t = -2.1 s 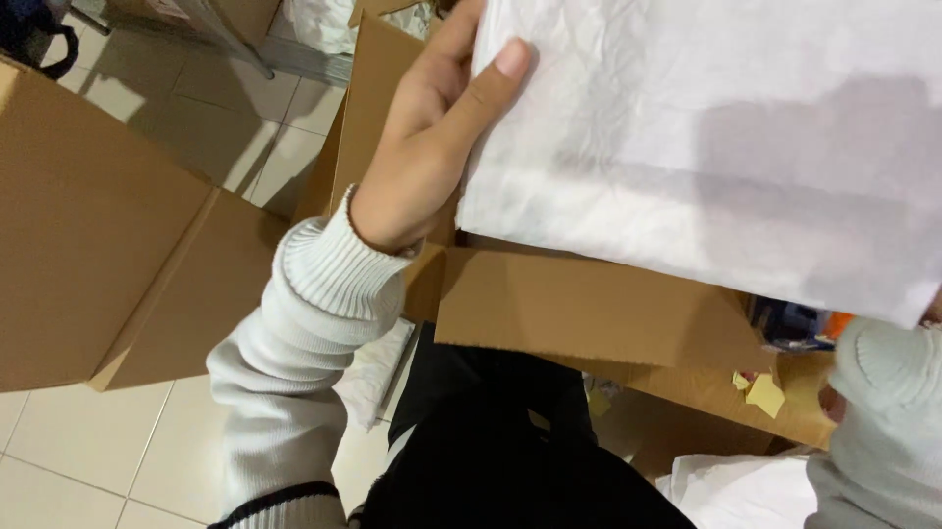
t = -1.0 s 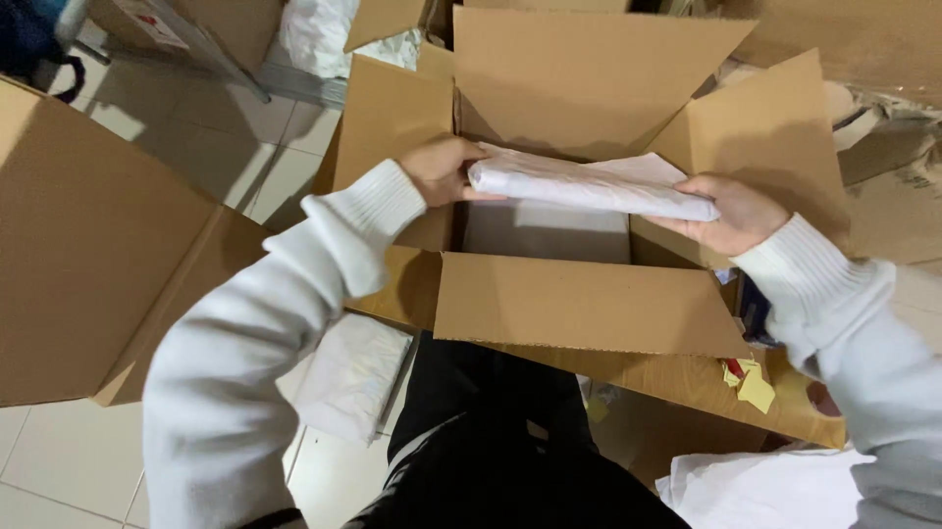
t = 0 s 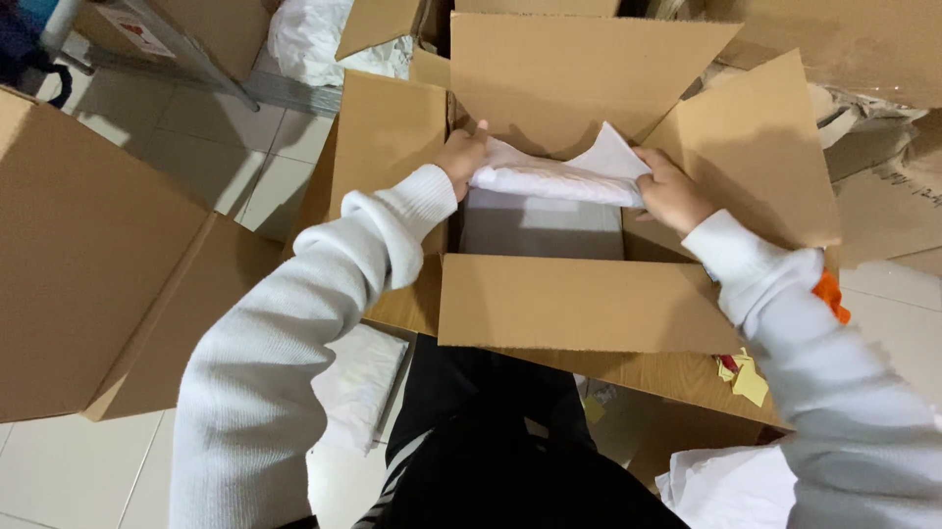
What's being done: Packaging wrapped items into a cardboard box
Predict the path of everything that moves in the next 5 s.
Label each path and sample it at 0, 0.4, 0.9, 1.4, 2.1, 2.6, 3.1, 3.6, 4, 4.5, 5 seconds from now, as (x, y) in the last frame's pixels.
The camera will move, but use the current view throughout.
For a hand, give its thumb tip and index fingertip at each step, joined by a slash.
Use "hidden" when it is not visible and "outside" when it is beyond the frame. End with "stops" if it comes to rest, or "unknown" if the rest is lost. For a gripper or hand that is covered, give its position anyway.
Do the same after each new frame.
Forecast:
white paper-wrapped package: (559, 175) (559, 181) (545, 202) (555, 193) (599, 171) (587, 183) (574, 155) (556, 162) (551, 167) stops
left hand: (480, 122)/(484, 142) (505, 162)/(489, 156) (494, 202)/(478, 161) (510, 155)/(511, 155) (504, 229)/(505, 187) (468, 195)/(487, 174) (459, 171)/(435, 122) (503, 247)/(502, 259) (474, 261)/(470, 262) (476, 250)/(474, 250) (478, 268)/(494, 224)
right hand: (641, 179)/(630, 149) (643, 184)/(629, 167) (623, 204)/(623, 185) (586, 235)/(598, 165) (714, 237)/(666, 214) (729, 268)/(676, 204) (687, 187)/(634, 148) (650, 192)/(612, 154) (648, 196)/(609, 158) stops

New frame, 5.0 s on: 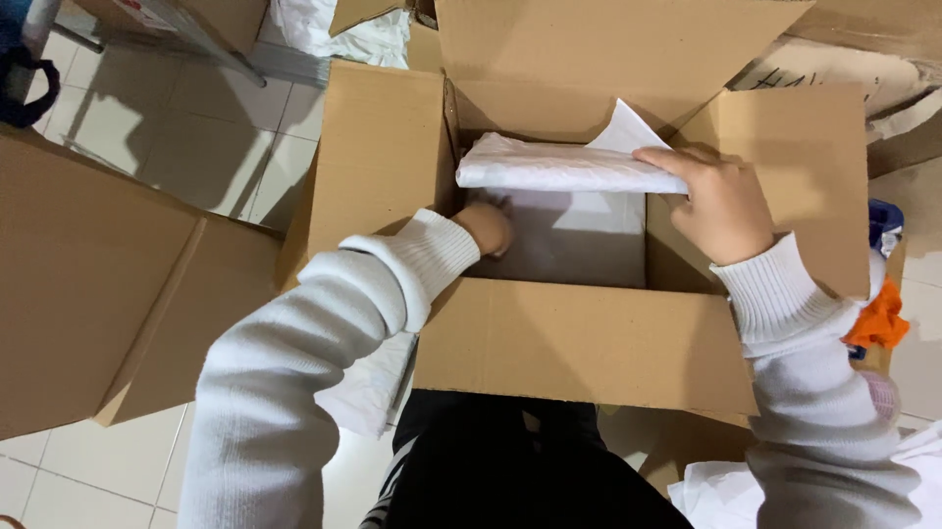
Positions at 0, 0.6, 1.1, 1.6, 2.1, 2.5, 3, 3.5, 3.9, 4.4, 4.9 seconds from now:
white paper-wrapped package: (568, 165) (567, 165) (568, 165) (566, 161) (567, 168) (564, 166) (577, 163) (561, 196) (560, 208) (559, 207) (552, 185)
left hand: (492, 257)/(510, 208) (490, 241)/(485, 241) (489, 229)/(493, 238) (525, 229)/(520, 223) (505, 265)/(557, 237) (556, 240)/(561, 238) (534, 205)/(550, 158) (484, 226)/(513, 212) (468, 223)/(476, 229) (479, 209)/(475, 224) (270, 290)/(272, 279)
right hand: (690, 198)/(638, 153) (686, 204)/(634, 157) (668, 193)/(639, 160) (667, 188)/(637, 154) (672, 206)/(641, 149) (671, 197)/(635, 139) (672, 204)/(642, 152) (645, 249)/(627, 194) (629, 238)/(635, 194) (654, 247)/(654, 239) (667, 270)/(658, 243)

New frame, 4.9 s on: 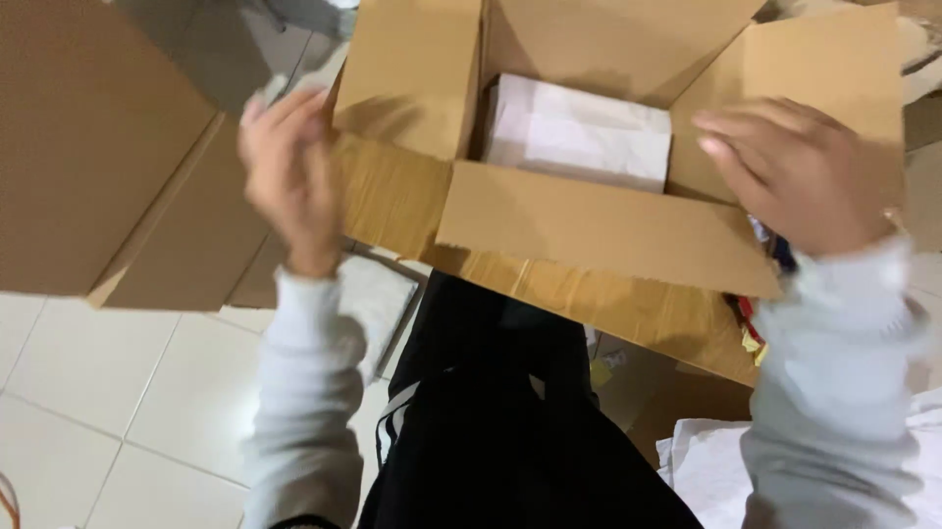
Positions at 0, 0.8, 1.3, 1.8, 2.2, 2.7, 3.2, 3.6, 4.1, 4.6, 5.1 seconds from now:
white paper-wrapped package: (375, 306) (335, 328) (333, 324) (328, 324) (325, 326) (329, 343) (256, 373) (322, 302) (636, 111) (611, 102) (604, 120)
left hand: (320, 116)/(325, 101) (344, 373)/(323, 387) (343, 365)/(327, 380) (341, 364)/(326, 380) (335, 366)/(321, 382) (316, 383)/(316, 386) (259, 444)/(239, 428) (238, 446)/(180, 390) (470, 152)/(460, 59) (541, 86)/(502, 74) (529, 133)/(505, 95)
right hand: (711, 141)/(702, 119) (369, 321)/(364, 309) (375, 325)/(369, 295) (362, 322)/(362, 286) (353, 325)/(361, 286) (366, 310)/(368, 283) (334, 368)/(311, 311) (480, 428)/(488, 325) (744, 232)/(773, 154) (709, 139)/(689, 140) (681, 166)/(684, 158)

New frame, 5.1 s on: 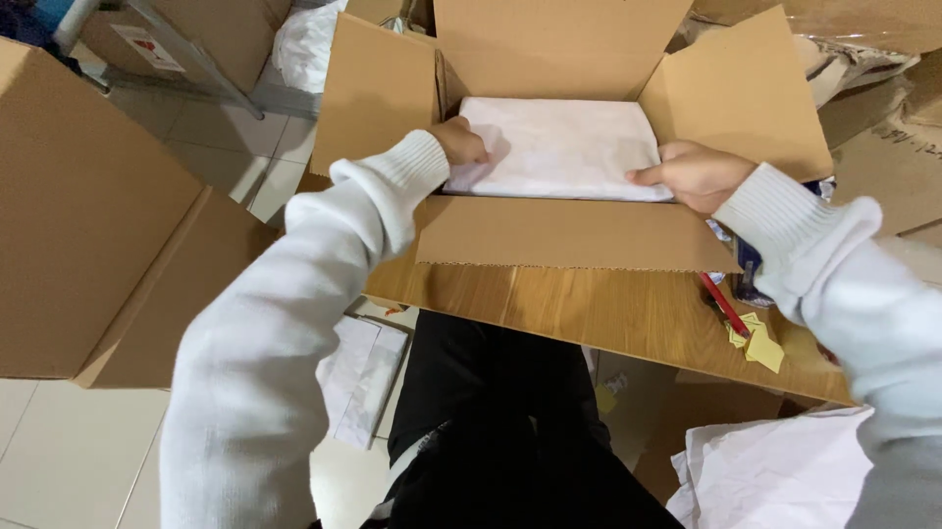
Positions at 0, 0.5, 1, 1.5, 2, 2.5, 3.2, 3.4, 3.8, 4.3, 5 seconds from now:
white paper-wrapped package: (556, 148) (546, 166) (547, 184) (548, 186) (546, 182) (547, 173) (536, 179) stops
white paper-wrapped package: (361, 379) (361, 379) (361, 379) (361, 379) (361, 379) (361, 379) (361, 379) (361, 379) (361, 379) (336, 400) (341, 411)
left hand: (490, 166)/(465, 138) (494, 162)/(469, 148) (496, 173)/(474, 183) (496, 203)/(483, 171) (503, 188)/(492, 157) (514, 204)/(497, 172) (503, 177)/(522, 160) (485, 115)/(508, 79) (181, 382)/(187, 362) (344, 457)/(329, 463) (335, 459)/(330, 479)
right hand: (629, 175)/(631, 170) (592, 188)/(608, 164) (601, 214)/(612, 184) (609, 211)/(620, 189) (605, 206)/(610, 193) (583, 195)/(574, 165) (596, 211)/(582, 216) (597, 149)/(580, 140) (431, 460)/(407, 446) (347, 397)/(344, 390) (355, 387)/(380, 357)

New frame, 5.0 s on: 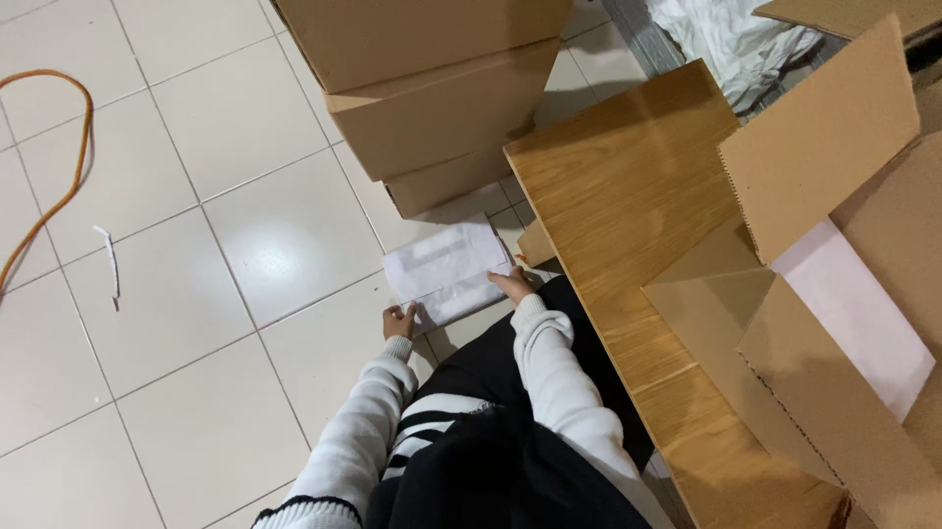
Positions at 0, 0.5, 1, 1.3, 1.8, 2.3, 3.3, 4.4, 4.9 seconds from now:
white paper-wrapped package: (447, 272) (431, 280) (435, 272) (538, 274) (652, 251) outside outside outside (906, 321)
left hand: (416, 299)/(397, 306) (393, 295)/(387, 302) (377, 302)/(370, 304) (412, 276)/(414, 253) unknown
right hand: (483, 271)/(513, 268) (485, 273)/(498, 272) (511, 301)/(523, 277) (633, 398)/(663, 362) outside/(893, 471) outside outside outside outside

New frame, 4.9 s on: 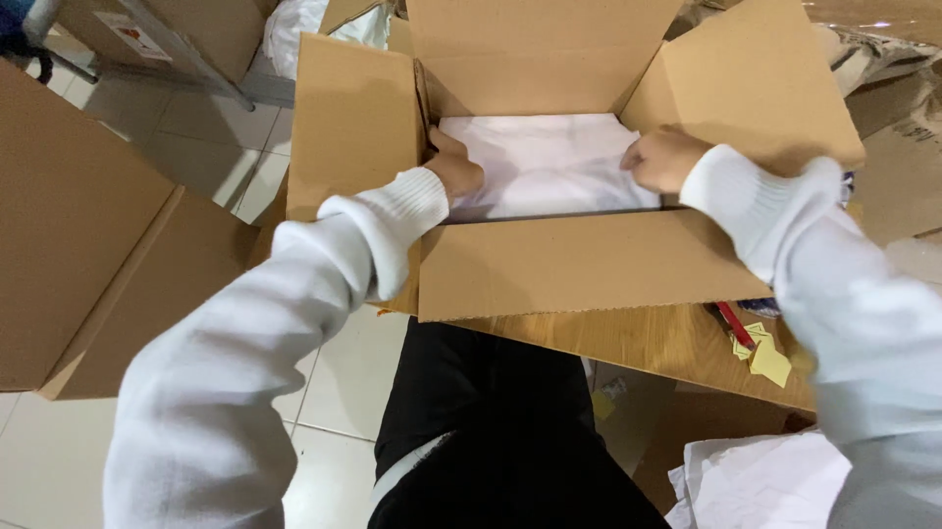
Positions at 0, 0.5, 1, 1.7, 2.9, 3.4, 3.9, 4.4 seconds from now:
white paper-wrapped package: (545, 168) (547, 169) (528, 168) (565, 295) stops
open cardboard box: (552, 154) (552, 154) (552, 154) (551, 169) (566, 240) (557, 238) (547, 240) (552, 243)
left hand: (469, 147)/(439, 137) (484, 172)/(502, 124) (498, 190)/(496, 166) (336, 198)/(285, 167) (581, 245)/(617, 154) (582, 237)/(677, 126) (579, 193)/(655, 102) (605, 124)/(679, 112)
right hand: (638, 165)/(625, 166) (605, 200)/(574, 154) (622, 223)/(545, 175) (794, 141)/(834, 96) (756, 288)/(801, 269) (734, 293)/(770, 256) (683, 291)/(725, 220) (616, 325)/(662, 224)

